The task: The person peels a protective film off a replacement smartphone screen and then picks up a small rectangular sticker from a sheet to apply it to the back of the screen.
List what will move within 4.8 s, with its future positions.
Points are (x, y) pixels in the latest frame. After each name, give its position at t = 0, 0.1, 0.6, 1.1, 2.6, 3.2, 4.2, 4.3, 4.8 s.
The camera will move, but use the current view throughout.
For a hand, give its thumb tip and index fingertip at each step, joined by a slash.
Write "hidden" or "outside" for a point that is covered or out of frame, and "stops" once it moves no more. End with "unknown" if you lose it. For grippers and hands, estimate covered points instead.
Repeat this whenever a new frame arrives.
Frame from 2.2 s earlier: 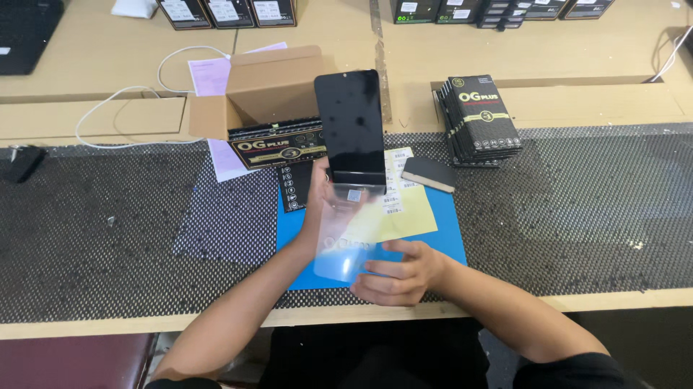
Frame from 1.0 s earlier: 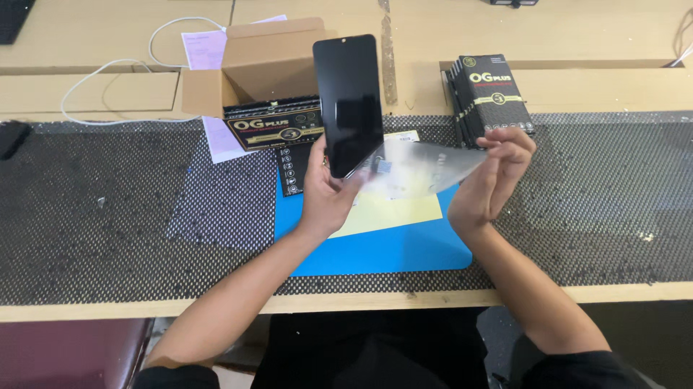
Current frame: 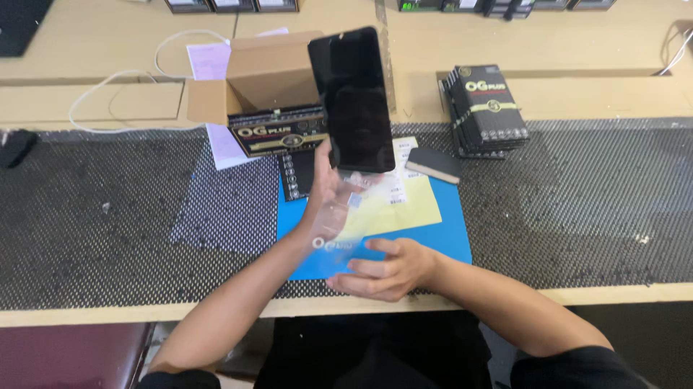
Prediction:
replacement smartphone screen: (353, 103) (358, 104) (364, 112) (365, 117) (361, 116) (361, 118) (355, 116) (353, 116) (359, 118)
clear printed protective film: (346, 225) (346, 223) (350, 212) (362, 204) stops
left hand: (338, 200)/(338, 137) (339, 203)/(342, 143) (361, 169)/(362, 148) (353, 163)/(358, 146) (363, 175)/(356, 152) (359, 173)/(354, 154) (358, 172)/(351, 150) (357, 172)/(349, 150) (362, 175)/(354, 152)
right hand: (336, 278)/(333, 283) (336, 274)/(335, 280) (344, 262)/(347, 269) (365, 252)/(369, 255) (385, 259)/(384, 251) stops

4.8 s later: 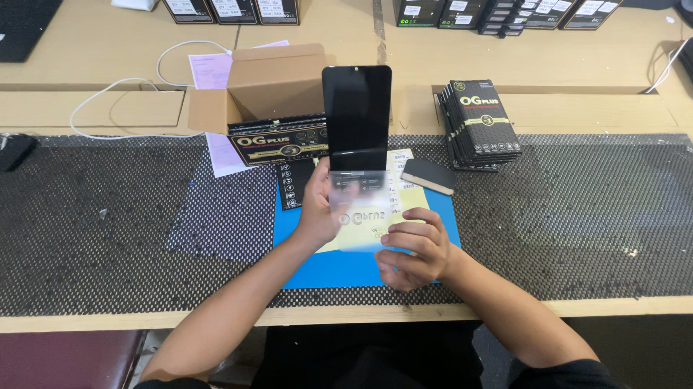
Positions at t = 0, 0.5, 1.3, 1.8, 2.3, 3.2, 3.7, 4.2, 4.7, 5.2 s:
replacement smartphone screen: (357, 129) (365, 135) (381, 146) (402, 189) (403, 187) (399, 173) (388, 166) (388, 166) (393, 146) (400, 150)
clear printed protective film: (362, 211) (366, 213) (413, 166) (403, 174) (404, 175) (408, 169) (403, 163) (397, 164) (392, 145) (398, 149)
left hand: (359, 184)/(352, 161) (364, 190)/(357, 167) (370, 199)/(367, 175) (366, 197)/(376, 186) (347, 181)/(361, 189) (351, 173)/(363, 189) (346, 170)/(365, 179) (344, 171)/(366, 178) (355, 178)/(370, 170) (364, 183)/(367, 166)
right hand: (380, 262)/(381, 258) (388, 264)/(390, 260) (489, 148)/(482, 154) (457, 147)/(455, 148) (464, 147)/(462, 159) (470, 146)/(464, 157) (467, 143)/(462, 154) (476, 138)/(469, 144) (417, 173)/(404, 148) (416, 168)/(405, 149)

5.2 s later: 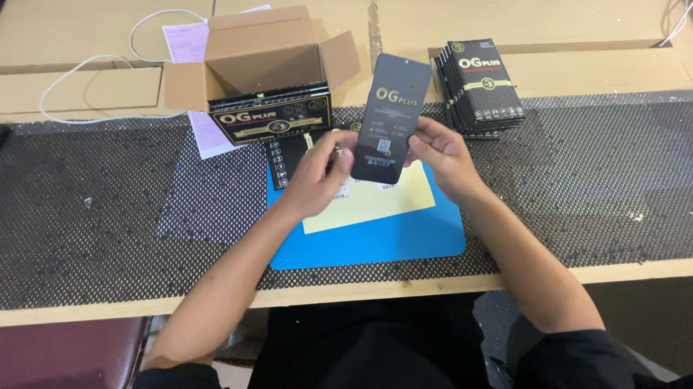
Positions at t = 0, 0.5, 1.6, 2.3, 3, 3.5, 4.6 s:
replacement smartphone screen: (391, 119) (375, 167) (366, 189) stops
clear printed protective film: (391, 119) (375, 168) (367, 189) stops
black squeegee with pale edge: (429, 152) (429, 152) (422, 145) (359, 220) (370, 230) (367, 195) (351, 205)
flat black OG Plus package: (311, 159) (270, 189) (261, 197) stops
left hand: (355, 157)/(359, 139) (314, 185)/(294, 180) (377, 148)/(370, 143) (374, 147)/(369, 143) (386, 136)/(383, 130) (385, 111)/(376, 111) (349, 165)/(349, 155)
right hand: (411, 138)/(398, 118) (399, 174)/(383, 162) (426, 160)/(437, 126) (376, 234)/(363, 225) (379, 248)/(367, 230) (376, 202)/(366, 185) (350, 207)/(362, 189)

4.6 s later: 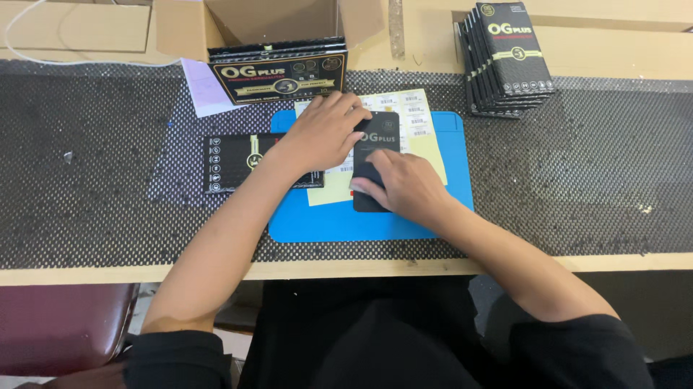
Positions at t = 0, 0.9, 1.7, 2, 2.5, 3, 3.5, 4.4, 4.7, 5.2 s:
replacement smartphone screen: (377, 160) (376, 158) (379, 154) (367, 150) (370, 118) (423, 70) (429, 64) (425, 70) (420, 71) (443, 53)
black squeegee with pale edge: (371, 177) (386, 182) (443, 143) (494, 150) stops
flat black OG Plus package: (262, 163) (262, 163) (258, 155) (262, 153) (271, 152) stops
left hand: (362, 133)/(361, 122) (358, 131)/(360, 117) (367, 112)/(344, 150) (364, 104)/(345, 157) (355, 84)/(370, 88) (404, 162)/(408, 123) (410, 156)/(418, 166) (417, 156)/(424, 165) (414, 158)/(419, 150) (411, 154)/(430, 156)
right hand: (359, 179)/(372, 160) (369, 192)/(374, 177) (400, 140)/(398, 124) (402, 160)/(382, 109) (398, 141)/(398, 109) (428, 126)/(414, 119) (439, 117)/(423, 107) (429, 126)/(413, 111) (425, 126)/(409, 111) (447, 109)/(433, 94)

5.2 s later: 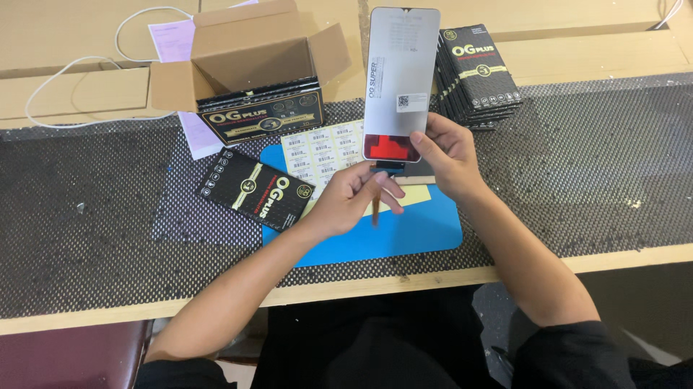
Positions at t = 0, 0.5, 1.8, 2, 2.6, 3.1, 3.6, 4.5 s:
replacement smartphone screen: (398, 85) (443, 54) (410, 77) (407, 81) (381, 120) (375, 169) (374, 180) (376, 147)
left hand: (383, 177)/(403, 177) (402, 204)/(404, 168) (412, 256)/(407, 235) (412, 257)/(406, 235) (385, 187)/(396, 171) (370, 176)/(371, 168) (377, 182)/(373, 175) (326, 136)/(313, 144)
right hand: (413, 133)/(400, 121) (451, 99)/(443, 82) (428, 116)/(416, 105) (425, 117)/(413, 106) (406, 138)/(393, 139) (387, 153)/(380, 196) (380, 179)/(376, 173) (441, 127)/(437, 141)

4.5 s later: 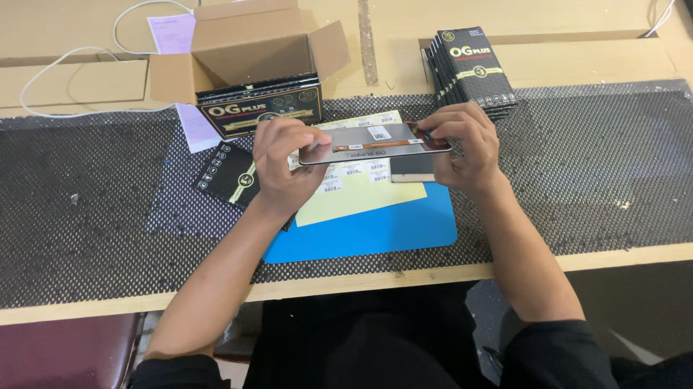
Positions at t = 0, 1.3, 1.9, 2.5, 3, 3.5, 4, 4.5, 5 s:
replacement smartphone screen: (375, 143) (384, 181) (375, 162) (385, 159) (402, 144) (404, 142) (405, 145) (400, 182) (348, 112)
left hand: (325, 131)/(312, 138) (384, 184)/(381, 189) (375, 176)/(370, 181) (356, 158)/(343, 120) (332, 135)/(338, 143) (337, 141)/(344, 146) (342, 147)/(345, 150) (347, 151)/(382, 166) (333, 138)/(332, 115)
right hand: (438, 126)/(434, 139) (371, 170)/(375, 160) (383, 163)/(383, 165) (401, 153)/(402, 158) (425, 140)/(434, 136) (426, 133)/(431, 128) (424, 137)/(431, 130) (425, 160)/(426, 151) (384, 159)/(378, 144)

